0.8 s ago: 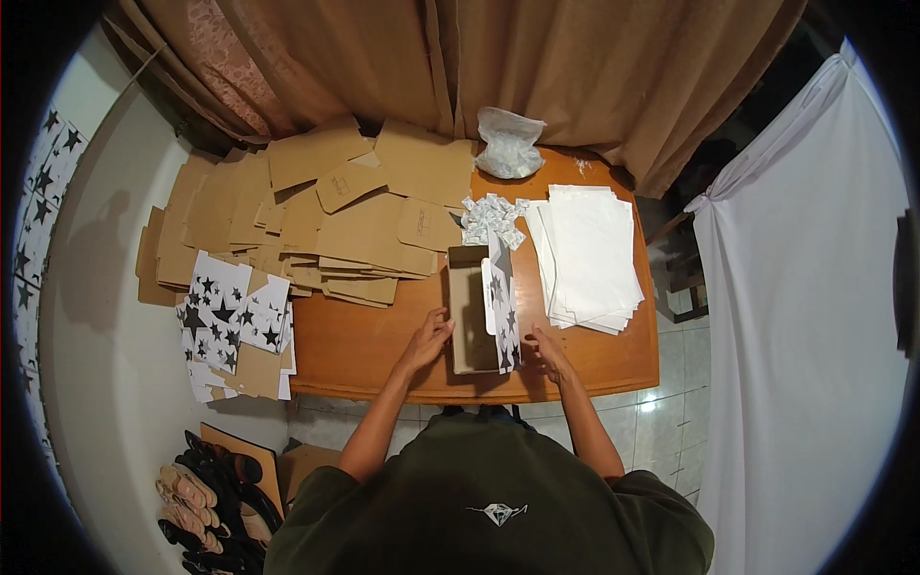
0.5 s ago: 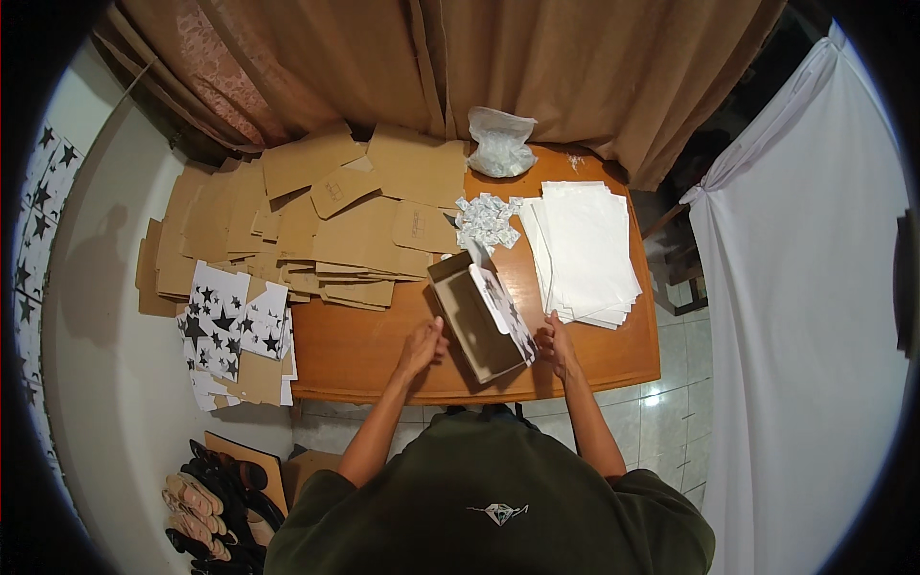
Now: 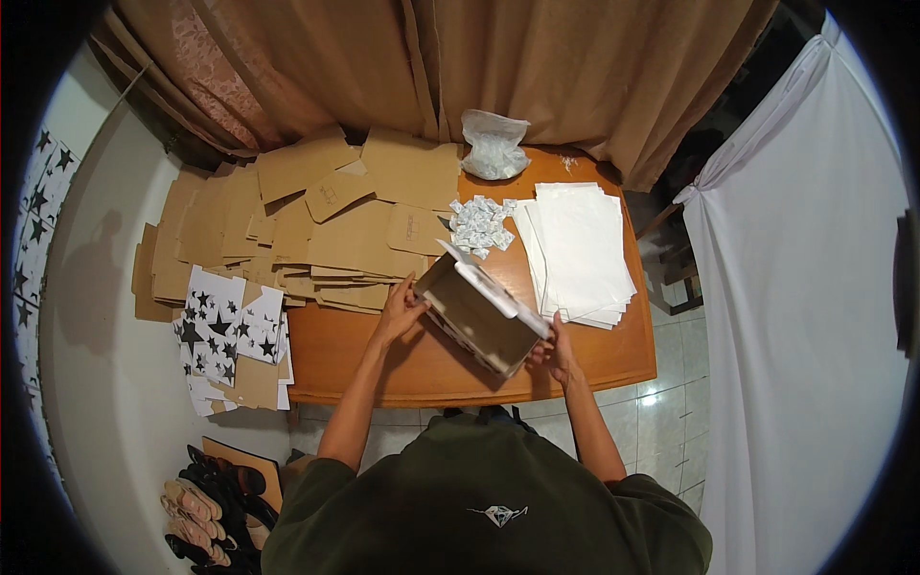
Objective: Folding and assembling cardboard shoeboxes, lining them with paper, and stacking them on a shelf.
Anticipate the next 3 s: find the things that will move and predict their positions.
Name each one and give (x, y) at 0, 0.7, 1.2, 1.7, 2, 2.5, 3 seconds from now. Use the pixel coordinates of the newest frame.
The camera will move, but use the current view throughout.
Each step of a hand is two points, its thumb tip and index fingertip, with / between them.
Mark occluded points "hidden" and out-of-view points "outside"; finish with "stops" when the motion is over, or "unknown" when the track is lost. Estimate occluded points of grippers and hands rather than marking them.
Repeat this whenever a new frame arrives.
star-patterned cardboard shoebox: (482, 313) (468, 322) (461, 318) (464, 315) (465, 315) (467, 308) (467, 308)
left hand: (429, 303)/(413, 275) (407, 344)/(406, 348) (403, 303)/(408, 289) (411, 291)/(406, 305) (410, 294)/(405, 301) (465, 271)/(459, 262) (570, 285)/(566, 279)
right hand: (557, 312)/(537, 324) (520, 310)/(531, 289) (520, 283)/(518, 273) (514, 281)/(519, 290) (515, 280)/(519, 287) (572, 303)/(574, 302) (596, 295)/(599, 282)

